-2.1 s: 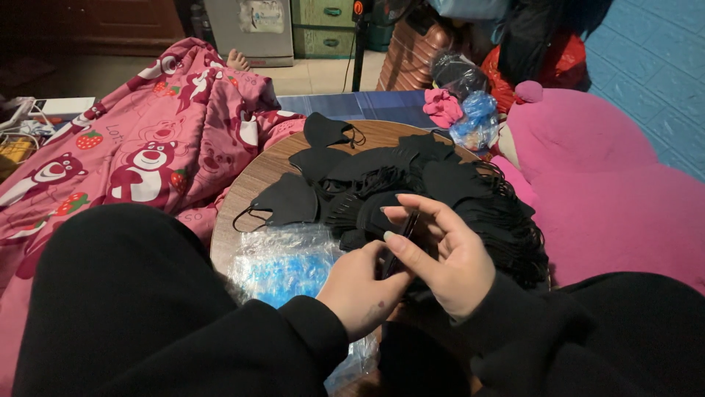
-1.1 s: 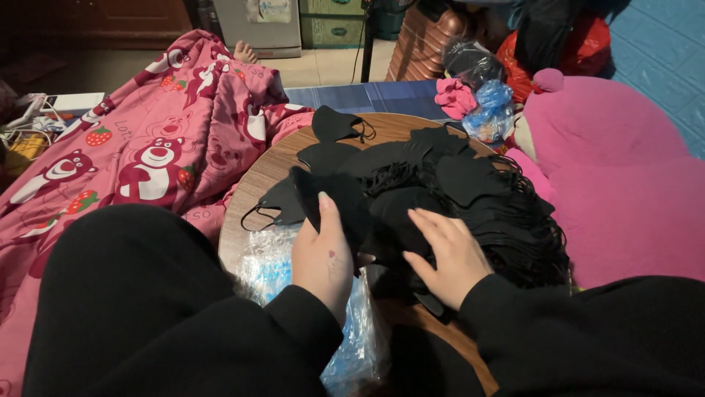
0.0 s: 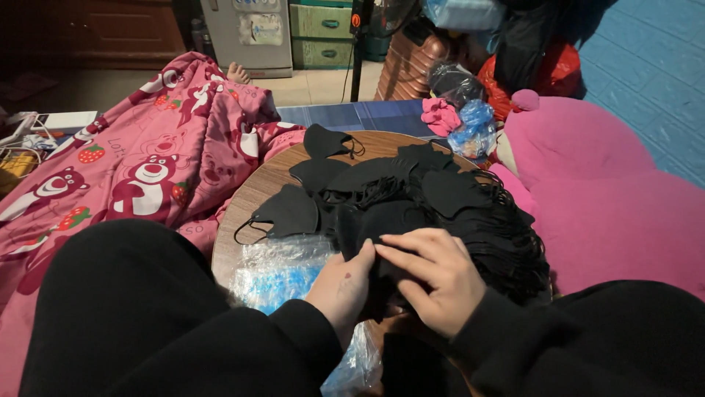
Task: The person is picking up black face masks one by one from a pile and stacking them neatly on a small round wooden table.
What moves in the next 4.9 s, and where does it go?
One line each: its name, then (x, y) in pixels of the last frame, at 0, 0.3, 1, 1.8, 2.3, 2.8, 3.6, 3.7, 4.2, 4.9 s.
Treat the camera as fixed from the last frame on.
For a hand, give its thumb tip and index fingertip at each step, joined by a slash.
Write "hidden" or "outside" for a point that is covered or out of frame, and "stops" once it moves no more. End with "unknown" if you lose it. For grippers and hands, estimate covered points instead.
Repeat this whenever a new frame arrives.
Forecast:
stack of black face masks: (366, 251) (394, 250) (403, 261) (410, 269) (398, 283) (390, 253) (351, 226) (350, 224) (357, 224) (366, 233)
left hand: (366, 242)/(387, 256) (377, 242)/(393, 259) (409, 262)/(418, 280) (420, 281)/(411, 314) (400, 301)/(398, 319) (392, 266)/(389, 298) (359, 225)/(369, 247) (359, 224)/(368, 246) (364, 214)/(375, 243) (377, 235)/(387, 261)
right hand: (406, 284)/(378, 251) (425, 240)/(428, 213) (420, 241)/(415, 223) (455, 225)/(402, 217) (397, 263)/(383, 243) (407, 258)/(400, 227) (402, 275)/(404, 239) (403, 275)/(404, 238) (400, 271)/(398, 243) (411, 273)/(405, 244)

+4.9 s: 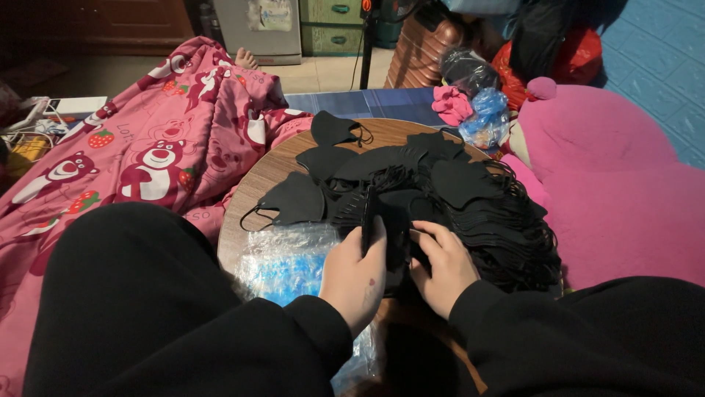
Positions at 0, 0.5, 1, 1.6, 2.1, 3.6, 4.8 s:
stack of black face masks: (370, 223) (372, 223) (382, 232) (390, 242) (392, 244) (405, 260) (405, 261)
left hand: (381, 225)/(391, 251) (382, 228)/(390, 252) (389, 241)/(394, 263) (397, 256)/(401, 276) (396, 261)/(401, 281) (408, 278)/(404, 294) (408, 281)/(407, 302)

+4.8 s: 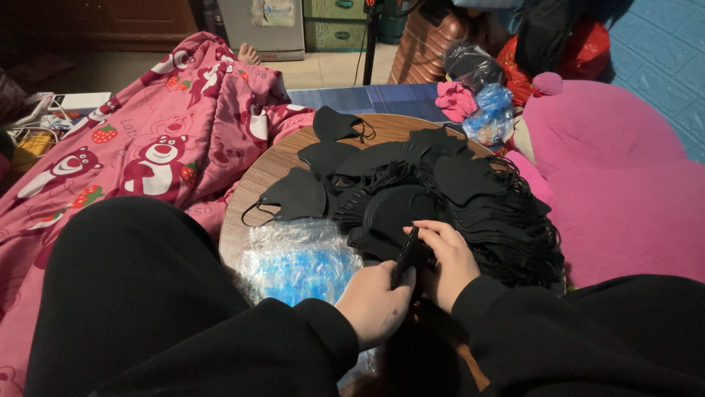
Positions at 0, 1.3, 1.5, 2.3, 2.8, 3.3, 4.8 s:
left hand: (408, 277)/(407, 299) (406, 275)/(406, 301) (406, 275)/(407, 300) (409, 284)/(408, 305) (410, 287)/(409, 309) (410, 288)/(409, 310) (409, 299)/(405, 311)

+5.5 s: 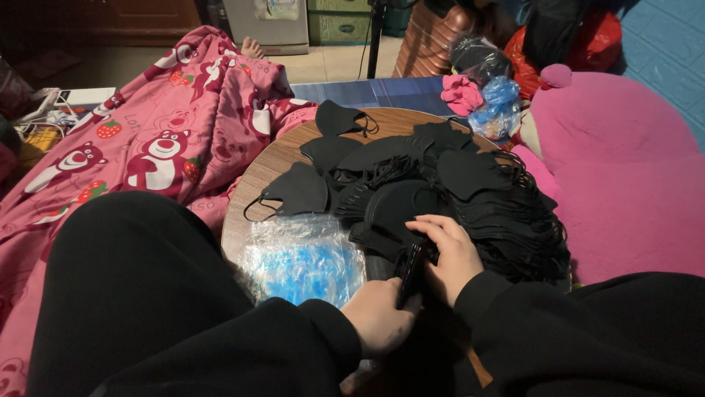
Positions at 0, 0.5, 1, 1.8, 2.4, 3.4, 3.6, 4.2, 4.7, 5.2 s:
stack of black face masks: (410, 275) (409, 277) (408, 281) (407, 286) (409, 285) (410, 285) (410, 285) (410, 287) (411, 288) (411, 294)
left hand: (414, 305)/(406, 313) (413, 304)/(406, 315) (414, 308)/(403, 316) (417, 311)/(402, 323) (414, 309)/(405, 320) (412, 309)/(400, 323) (416, 309)/(401, 324) (416, 310)/(402, 323) (413, 316)/(404, 324) (411, 319)/(408, 322)

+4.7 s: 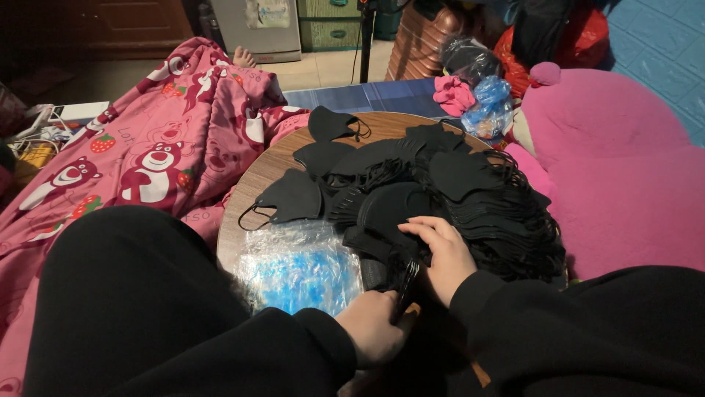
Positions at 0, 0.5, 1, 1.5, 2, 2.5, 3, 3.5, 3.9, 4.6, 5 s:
left hand: (409, 318)/(400, 326) (406, 321)/(404, 324) (406, 321)/(401, 326) (407, 320)/(401, 326) (406, 322)/(404, 325) (408, 321)/(405, 326) (408, 323)/(404, 331) (409, 323)/(404, 326) (406, 330)/(403, 327) stops

